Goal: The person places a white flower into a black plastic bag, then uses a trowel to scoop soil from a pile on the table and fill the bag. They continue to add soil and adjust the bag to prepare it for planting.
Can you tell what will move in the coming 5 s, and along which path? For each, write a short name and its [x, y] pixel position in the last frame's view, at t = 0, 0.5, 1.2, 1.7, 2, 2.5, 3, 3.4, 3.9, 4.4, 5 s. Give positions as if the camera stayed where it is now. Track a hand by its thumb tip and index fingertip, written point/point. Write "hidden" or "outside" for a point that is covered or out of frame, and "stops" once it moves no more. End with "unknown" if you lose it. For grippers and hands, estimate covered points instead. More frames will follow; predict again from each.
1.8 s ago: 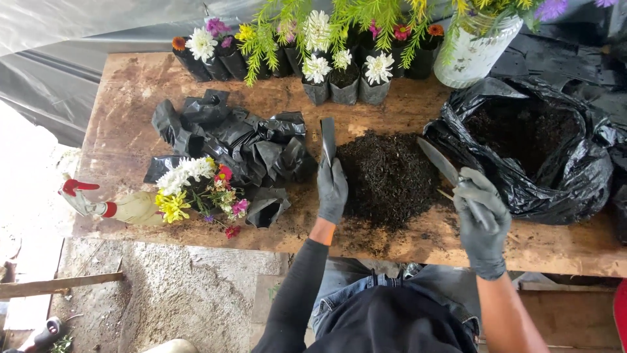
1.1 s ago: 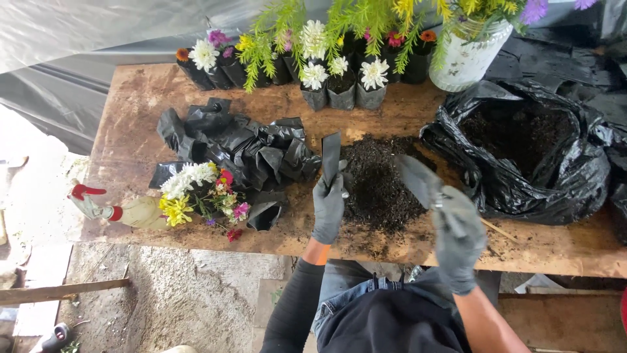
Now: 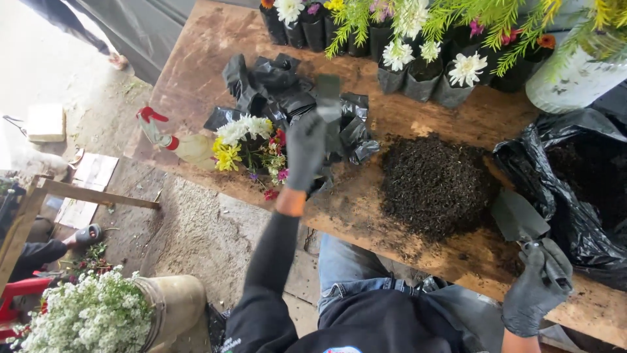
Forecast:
flat folded black polybag: [327, 99] [313, 80] stops
crumpled black planting polybag: [359, 141] [359, 141] [359, 141] [359, 141] [359, 141] [361, 142] [354, 141] [432, 191] [452, 210] [449, 212] [465, 217]
left hand: [326, 122]/[331, 114] [292, 102]/[256, 72] [318, 162]/[318, 145] [328, 142]/[321, 140] [357, 131]/[346, 126] [353, 146]/[351, 121] [349, 152]/[359, 111] [414, 204]/[417, 155] [429, 220]/[417, 163] [429, 206]/[421, 166] [430, 213]/[436, 168]
right hand: [539, 248]/[548, 244] [532, 250]/[540, 244] [529, 249]/[537, 244] [526, 248]/[534, 243] [526, 243]/[533, 243] [523, 239]/[541, 234] [572, 289]/[602, 287] [435, 244]/[475, 202] [446, 235]/[493, 204] [452, 232]/[490, 203] [481, 234]/[498, 215]

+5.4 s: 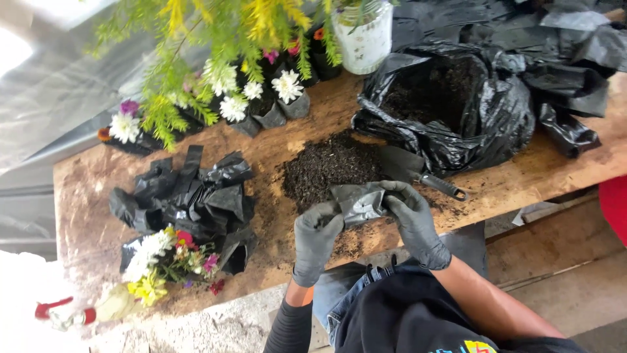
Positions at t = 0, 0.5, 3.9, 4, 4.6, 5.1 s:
crumpled black planting polybag: [359, 203] [364, 221] [385, 230] [386, 229] [396, 222] [386, 213]
left hand: [344, 216]/[339, 214] [352, 239]/[357, 211] outside/[323, 340] [343, 331]/[341, 313] [382, 236]/[384, 224] [393, 245]/[392, 234]
right hand: [385, 196]/[382, 184] [392, 202]/[385, 214] [426, 205]/[420, 211] [426, 206]/[421, 211] [420, 198]/[416, 192] [413, 196]/[409, 195]

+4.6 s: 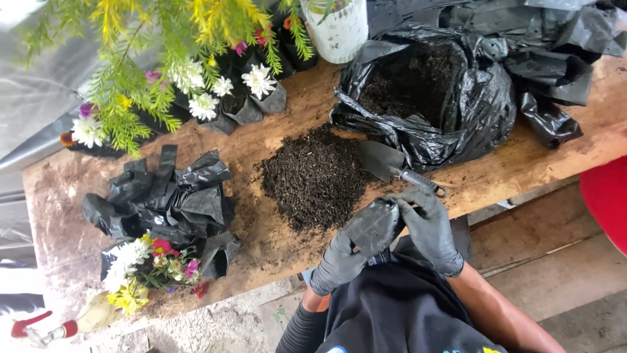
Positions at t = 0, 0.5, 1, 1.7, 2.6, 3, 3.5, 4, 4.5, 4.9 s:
crumpled black planting polybag: [373, 227] [363, 217] [353, 220] [358, 214] [370, 217] [370, 214] [356, 215] [357, 210] stops
left hand: [360, 240]/[362, 228] [370, 252]/[369, 240] [364, 233]/[358, 226] [365, 224]/[358, 225] [370, 221]/[371, 222] [373, 239]/[364, 230] [356, 229]/[354, 223] [339, 226]/[334, 213] [344, 229]/[339, 219] [347, 233]/[339, 216]
right hand: [398, 199]/[394, 194] [391, 198]/[387, 196] [375, 206]/[373, 201] [391, 217]/[390, 199] [393, 210]/[392, 208] [403, 202]/[401, 208] [387, 208]/[382, 215] [387, 208]/[381, 200] [389, 210]/[381, 198] [394, 209]/[386, 197]

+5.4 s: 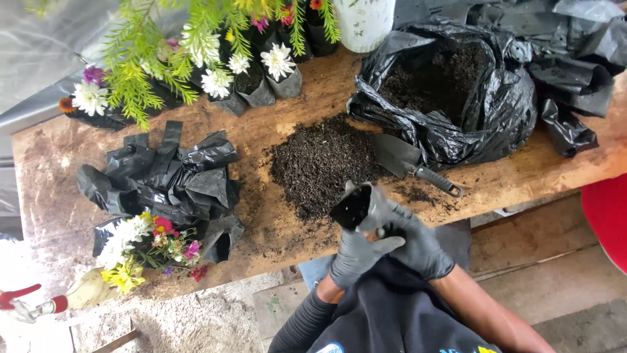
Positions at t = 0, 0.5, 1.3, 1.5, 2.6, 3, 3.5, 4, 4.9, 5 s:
crumpled black planting polybag: [361, 209] [368, 224] [374, 215] [365, 214] [372, 231] [379, 228] [381, 230] [383, 236] [312, 215] [299, 215]
left hand: [397, 225]/[366, 189] [373, 225]/[346, 200] [338, 218]/[336, 208] [330, 212]/[331, 203] [341, 213]/[344, 214] [343, 211]/[347, 217] [349, 210]/[351, 218] [356, 212]/[358, 219] [310, 205]/[317, 202] [300, 207]/[308, 203]
right hand: [387, 208]/[378, 211] [403, 198]/[398, 193] [382, 203]/[388, 164] [380, 206]/[391, 168] [389, 245]/[371, 241] [392, 239]/[381, 238] [389, 245]/[380, 245] [387, 250]/[380, 249] [463, 190]/[489, 167] [445, 196]/[462, 175]

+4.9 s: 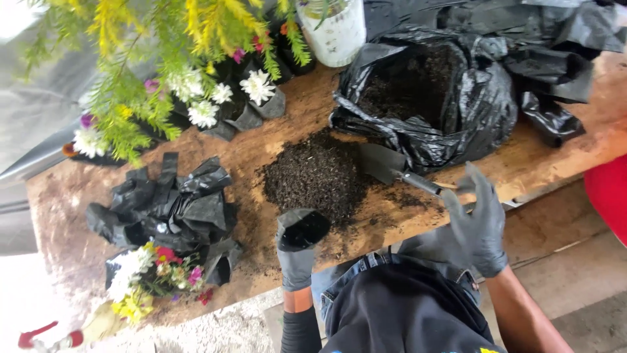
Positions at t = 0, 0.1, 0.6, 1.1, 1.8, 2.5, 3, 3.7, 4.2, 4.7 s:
dark garden trowel: [400, 173] [400, 173] [423, 179] [404, 189] [375, 191] [383, 194] [323, 220] [402, 219] [354, 204] [385, 193]
crumpled black planting polybag: [302, 229] [289, 230] [285, 233] [289, 234] [307, 236] [308, 219] [323, 213] [280, 242] [287, 235] [319, 228]
left hand: [299, 219]/[306, 216] [289, 223]/[297, 218] [268, 230]/[280, 218] [273, 235]/[281, 221] [288, 233]/[290, 235] [282, 228]/[289, 225] [299, 234]/[307, 222] [271, 246]/[268, 226] [261, 245]/[277, 226] [290, 237]/[306, 225]
right hand: [446, 191]/[469, 166] [430, 198]/[446, 176] [470, 182]/[471, 178] [446, 189]/[446, 185] [378, 186]/[373, 176] [397, 185]/[390, 182] [330, 229]/[318, 216] [412, 204]/[404, 208] [355, 193]/[359, 193] [396, 187]/[398, 181]

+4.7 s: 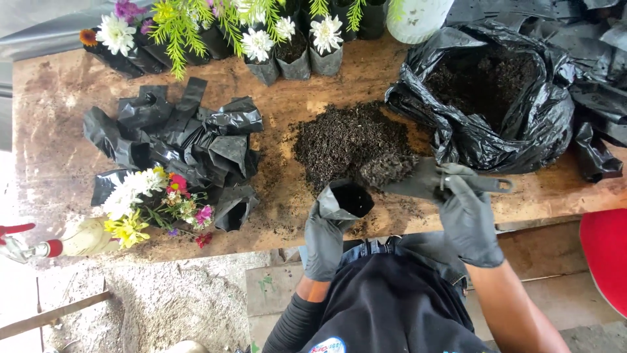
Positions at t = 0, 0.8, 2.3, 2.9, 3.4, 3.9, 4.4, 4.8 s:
dark garden trowel: [438, 181] [468, 196] [426, 207] [425, 185] [445, 181] [402, 201] [450, 189] [416, 180]
crumpled black planting polybag: [344, 201] [311, 192] [371, 201] [328, 204] [344, 202] [361, 199] [332, 199] [336, 204]
left hand: [315, 203]/[328, 196] [297, 198]/[299, 178] [350, 201]/[360, 198] [309, 201]/[318, 188] [317, 196]/[329, 187] [338, 195]/[354, 188] [318, 193]/[324, 185] [313, 198]/[318, 190]
right hand: [449, 178]/[453, 173] [488, 182]/[473, 181] [416, 206]/[418, 207] [433, 176]/[441, 177] [458, 177]/[461, 172] [394, 207]/[402, 208] [455, 184]/[467, 181] [427, 180]/[430, 175]

